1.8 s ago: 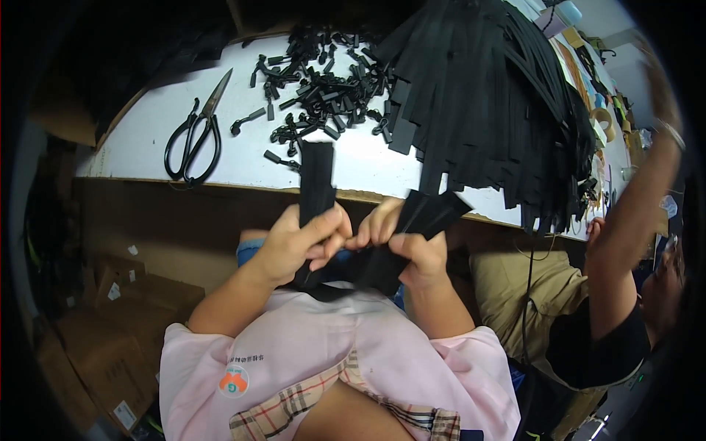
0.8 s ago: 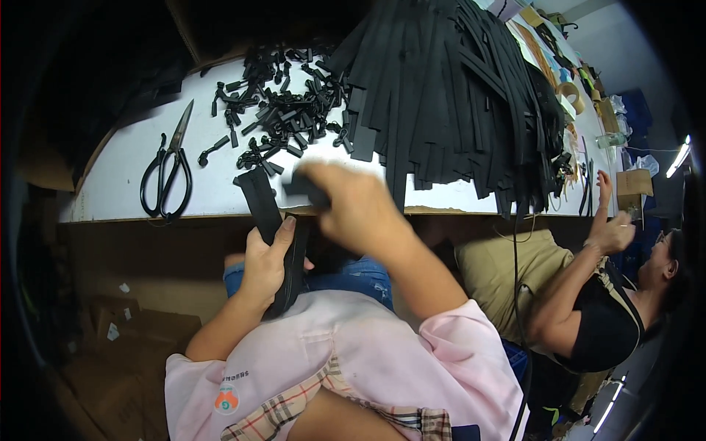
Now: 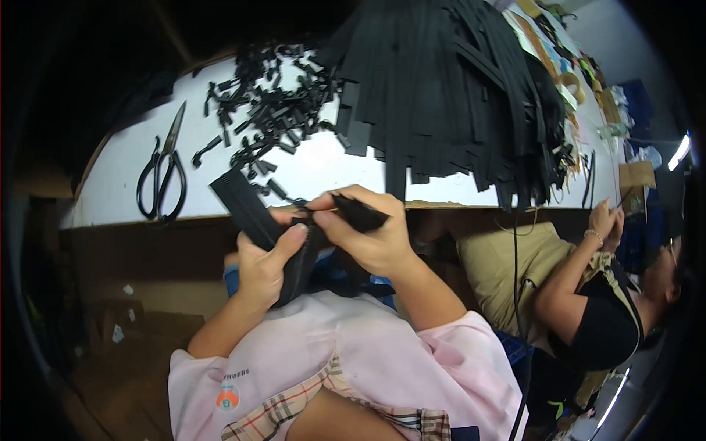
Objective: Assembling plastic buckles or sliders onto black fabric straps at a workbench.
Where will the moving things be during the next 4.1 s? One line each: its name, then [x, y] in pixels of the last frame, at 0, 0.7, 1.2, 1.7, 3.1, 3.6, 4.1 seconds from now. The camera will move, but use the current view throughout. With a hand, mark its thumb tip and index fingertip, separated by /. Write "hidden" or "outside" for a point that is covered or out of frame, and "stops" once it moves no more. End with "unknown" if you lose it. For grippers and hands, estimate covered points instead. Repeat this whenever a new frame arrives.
thin bunch of black zipper strips: [257, 223] [265, 232] [274, 226] [280, 236] [223, 225] [231, 225] [245, 227]
bunch of black zipper strips with sliders: [362, 216] [379, 217] [355, 225] [362, 244] [636, 79] [572, 70] [553, 84]
black zipper slider: [298, 204] [313, 217] [313, 241] [318, 240] hidden hidden hidden
left hand: [300, 230]/[300, 218] [301, 222]/[299, 205] [302, 243]/[310, 222] [313, 254]/[311, 232] [244, 215]/[262, 223] [252, 220]/[270, 230] [262, 222]/[280, 233]
right hand: [322, 218]/[319, 206] [331, 225]/[331, 216] [325, 246]/[331, 246] [325, 244]/[328, 252] [611, 80]/[592, 63] [575, 89]/[555, 82] [571, 118]/[560, 113]

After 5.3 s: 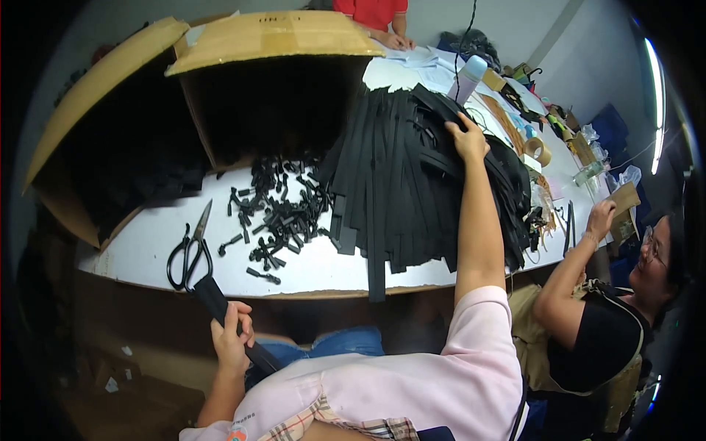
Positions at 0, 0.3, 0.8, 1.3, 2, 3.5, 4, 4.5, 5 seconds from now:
thin bunch of black zipper strips: [224, 311] [229, 304] [254, 294] [128, 233] [155, 214] stops
bunch of black zipper strips with sliders: [455, 123] [469, 155] stops
thick bunch of black zipper strips: hidden hidden hidden hidden hidden [152, 183] [284, 235] [257, 238] [275, 236]
left hand: [230, 304]/[246, 311] [231, 294]/[254, 301] [243, 292]/[272, 307] [167, 198]/[166, 181] [180, 171]/[182, 162] [102, 108]/[109, 109] [256, 223]/[276, 218] [282, 244]/[276, 227] [299, 263]/[299, 233]
right hand: [450, 126]/[462, 115] [444, 128]/[477, 112] [285, 253]/[281, 211] [319, 286]/[318, 258] [312, 286]/[319, 262] [232, 287]/[237, 192] [285, 272]/[283, 255] [286, 296]/[290, 251] [287, 317]/[294, 284]

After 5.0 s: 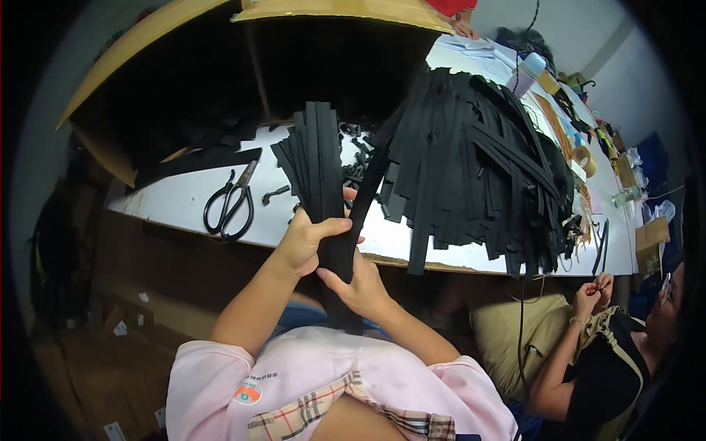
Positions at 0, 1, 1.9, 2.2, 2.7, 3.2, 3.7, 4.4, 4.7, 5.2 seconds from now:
thick bunch of black zipper strips: [324, 193] [337, 221] [180, 248] [312, 266] [312, 264] [306, 259] [309, 251] [313, 253] [322, 258] [314, 249]
black zipper slider: hidden hidden hidden hidden hidden hidden [366, 205] [360, 230] [357, 247] [351, 273]
left hand: [347, 221]/[351, 193] [363, 270]/[361, 253] [236, 264]/[235, 246] [331, 297]/[334, 292] [330, 288]/[332, 278] [331, 277]/[335, 273] [339, 267]/[337, 266] [347, 268]/[345, 258] [352, 273]/[349, 256] [341, 278]/[346, 267]
right hand: [321, 277]/[334, 246] [347, 213]/[391, 148] [311, 271]/[312, 237] [339, 216]/[351, 179] [345, 274]/[345, 262] [335, 281]/[343, 289] [373, 217]/[369, 207] [360, 255]/[358, 252] [355, 269]/[354, 264] [360, 279]/[362, 290]

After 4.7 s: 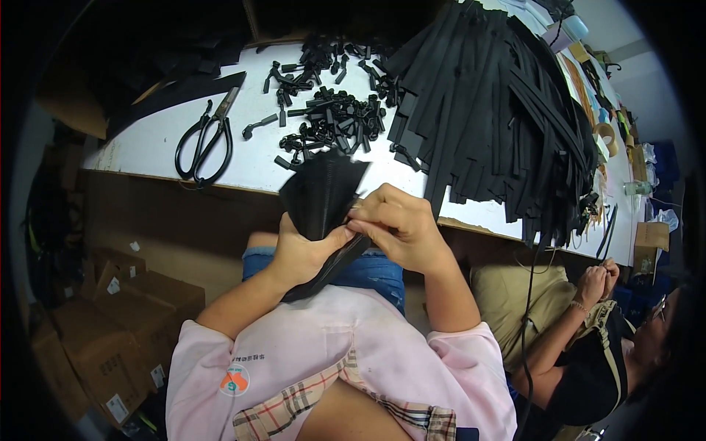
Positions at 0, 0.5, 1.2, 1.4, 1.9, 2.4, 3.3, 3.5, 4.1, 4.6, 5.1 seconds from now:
thick bunch of black zipper strips: [318, 207] [307, 197] [307, 229] [309, 235] [296, 221] [282, 203] [314, 225] [305, 206] [301, 199] [314, 220] [330, 225]
black zipper strip: [344, 256] [346, 259] [346, 269] [349, 270] [347, 261] [337, 245] [402, 235] [354, 273] [404, 246] [408, 225] [386, 257]
black zipper slider: [362, 195] [353, 229] [357, 239] [356, 239] hidden hidden hidden hidden hidden hidden hidden
black zipper slider: [405, 155] [405, 155] [405, 155] [405, 155] [405, 155] [405, 155] [405, 155] [405, 155] [391, 157] [363, 220] [360, 224]
left hand: [355, 228]/[351, 205] [340, 236]/[348, 220] [352, 253]/[356, 230] [350, 253]/[351, 230] [345, 239]/[345, 236] [335, 217]/[334, 214] [351, 245]/[350, 237] [341, 232]/[344, 229] [342, 219]/[339, 220] [356, 237]/[352, 222] [358, 238]/[356, 221]
right hand: [359, 223]/[358, 216] [364, 238]/[366, 251] [361, 247]/[365, 262] [364, 239]/[364, 258] [352, 250]/[358, 247] [330, 263]/[335, 260] [369, 240]/[375, 240] [358, 250]/[362, 251] [392, 159]/[403, 150] [373, 236]/[373, 221] [373, 240]/[370, 221]

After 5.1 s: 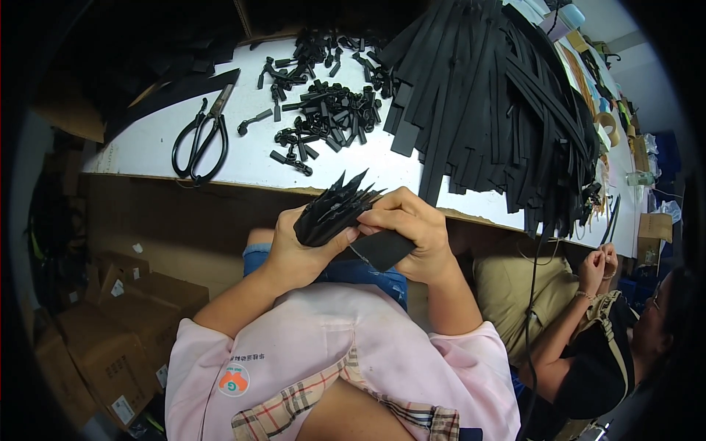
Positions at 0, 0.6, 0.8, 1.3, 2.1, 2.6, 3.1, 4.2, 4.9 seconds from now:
thick bunch of black zipper strips: [325, 218] [294, 193] [304, 199] [316, 214] [303, 204] [357, 203] [318, 229] [335, 215] [323, 240]
black zipper strip: [383, 249] [397, 214] [389, 210] [392, 211] [381, 233] [351, 274] [396, 241] [365, 268] [419, 255]
black zipper slider: [355, 217] [351, 222] [347, 230] [348, 237] [349, 232] [357, 231] [364, 230] hidden [372, 231]
left hand: [354, 231]/[352, 213] [338, 223]/[340, 201] [339, 235]/[343, 216] [340, 237]/[351, 216] [340, 234]/[342, 227] [349, 202]/[342, 202] [354, 237]/[350, 223] [359, 243]/[358, 235] [360, 250]/[359, 244]
right hand: [369, 232]/[364, 213] [364, 228]/[362, 229] [362, 236]/[365, 238] [363, 232]/[362, 238] [352, 241]/[353, 249] [358, 212]/[362, 229] [366, 234]/[369, 232] [367, 260]/[370, 228] [371, 250]/[378, 243]

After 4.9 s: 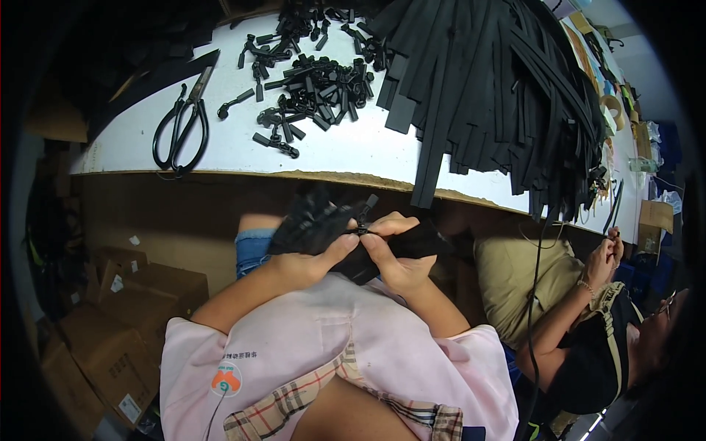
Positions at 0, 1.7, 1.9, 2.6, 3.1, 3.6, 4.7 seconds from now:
thick bunch of black zipper strips: [312, 228] [301, 188] [273, 183] [310, 198] [264, 177] [254, 160] [310, 185]
black zipper strip: [417, 243] [376, 199] [369, 139] [392, 201] [344, 164] [390, 106] [422, 174]
left hand: [352, 238]/[351, 231] [335, 220]/[341, 203] [305, 198]/[315, 197] [349, 223]/[347, 210] [308, 181]/[308, 182] [315, 165]/[310, 151] [354, 202]/[355, 183]
right hand: [365, 238]/[371, 230] [350, 202]/[351, 188] [348, 151]/[344, 129] [361, 218]/[366, 227] [359, 178]/[350, 148] [392, 123]/[394, 109] [369, 187]/[375, 180]

